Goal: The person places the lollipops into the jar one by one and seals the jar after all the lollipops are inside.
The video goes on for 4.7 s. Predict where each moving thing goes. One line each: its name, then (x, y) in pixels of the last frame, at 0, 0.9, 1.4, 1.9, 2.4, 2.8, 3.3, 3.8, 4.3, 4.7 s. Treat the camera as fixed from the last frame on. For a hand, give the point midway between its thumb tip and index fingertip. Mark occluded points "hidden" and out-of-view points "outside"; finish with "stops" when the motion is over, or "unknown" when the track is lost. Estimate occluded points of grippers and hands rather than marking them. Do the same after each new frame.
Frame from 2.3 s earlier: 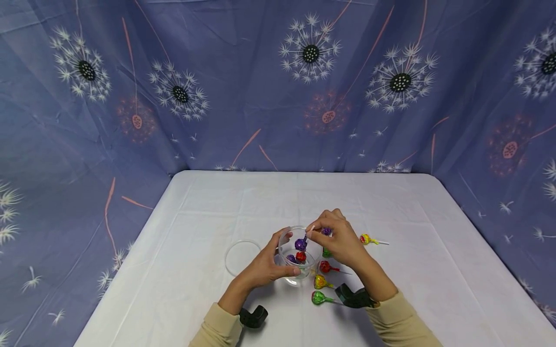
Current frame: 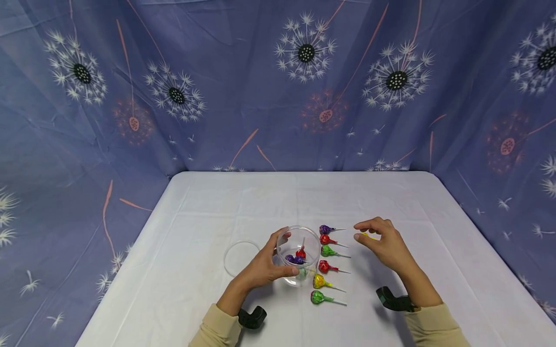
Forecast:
yellow lollipop: (366, 235) (366, 235) (368, 238) (368, 238) (367, 238) (366, 237) (359, 230) (349, 225) (335, 225) (326, 228)
right hand: (359, 233) (383, 237) (385, 242) (385, 243) (385, 243) (386, 242) (379, 234) (368, 230) (354, 227) (345, 225)

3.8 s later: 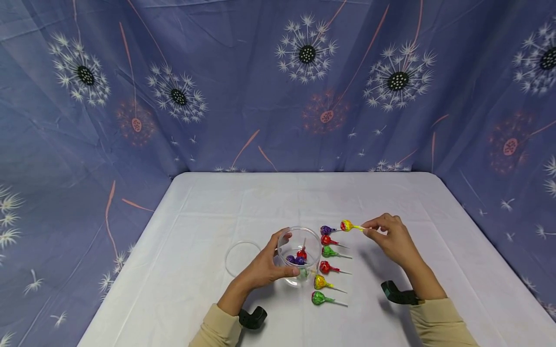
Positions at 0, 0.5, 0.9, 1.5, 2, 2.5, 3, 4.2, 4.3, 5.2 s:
yellow lollipop: (349, 226) (335, 226) (327, 228) (312, 231) (305, 240) (298, 247) (294, 256) (299, 265) stops
right hand: (369, 230) (355, 228) (346, 225) (331, 229) (317, 234) (305, 240) (297, 245) (333, 256) (336, 259) (342, 294)

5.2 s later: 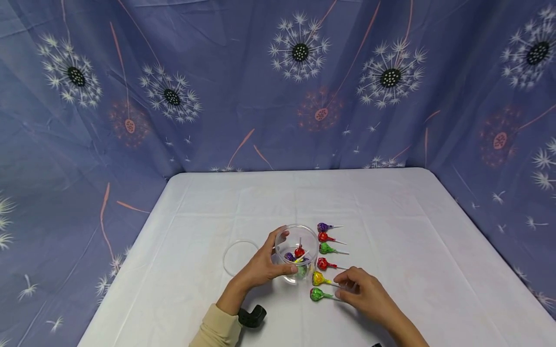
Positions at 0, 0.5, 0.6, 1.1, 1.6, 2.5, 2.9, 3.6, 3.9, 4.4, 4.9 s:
green lollipop: (320, 295) (320, 295) (320, 295) (319, 295) (320, 295) (329, 280) (334, 258) (324, 239) (317, 236) (305, 231) (295, 236)
right hand: (340, 290) (338, 297) (337, 297) (338, 301) (338, 301) (348, 285) (353, 264) (345, 243) (338, 239) (325, 233) (311, 231)

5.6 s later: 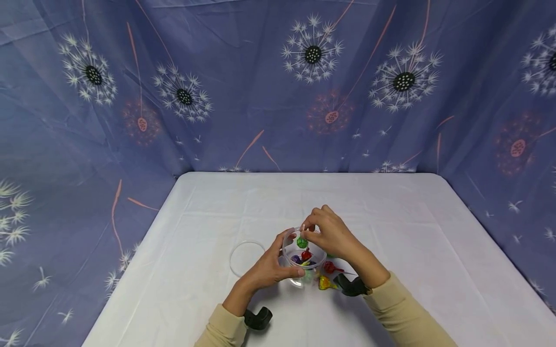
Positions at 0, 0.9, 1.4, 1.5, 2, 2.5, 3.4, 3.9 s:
green lollipop: (302, 241) (295, 253) stops
right hand: (307, 235) (328, 239) (344, 256) (346, 259) (348, 275) (346, 287) (345, 292) (346, 291)

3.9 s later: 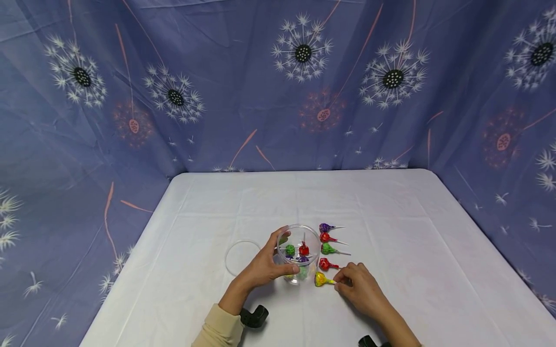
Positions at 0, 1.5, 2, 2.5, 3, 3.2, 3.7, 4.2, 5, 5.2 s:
yellow lollipop: (323, 280) (335, 250) (329, 237) (319, 233) (307, 232) (305, 234) (301, 239) (297, 254) (302, 257) (302, 257)
right hand: (341, 286) (355, 256) (351, 242) (339, 233) (323, 228) (318, 228) (308, 232) (303, 235) (331, 241) (337, 246)

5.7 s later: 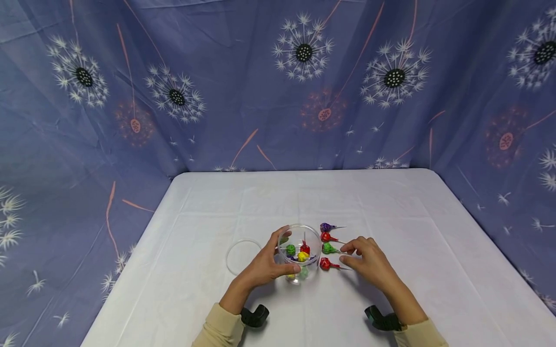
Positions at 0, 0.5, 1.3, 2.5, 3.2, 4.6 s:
red lollipop: (328, 264) (328, 264) (328, 264) (333, 259) (336, 243) (314, 231)
right hand: (346, 256) (347, 263) (346, 271) (353, 265) (356, 251) (336, 233)

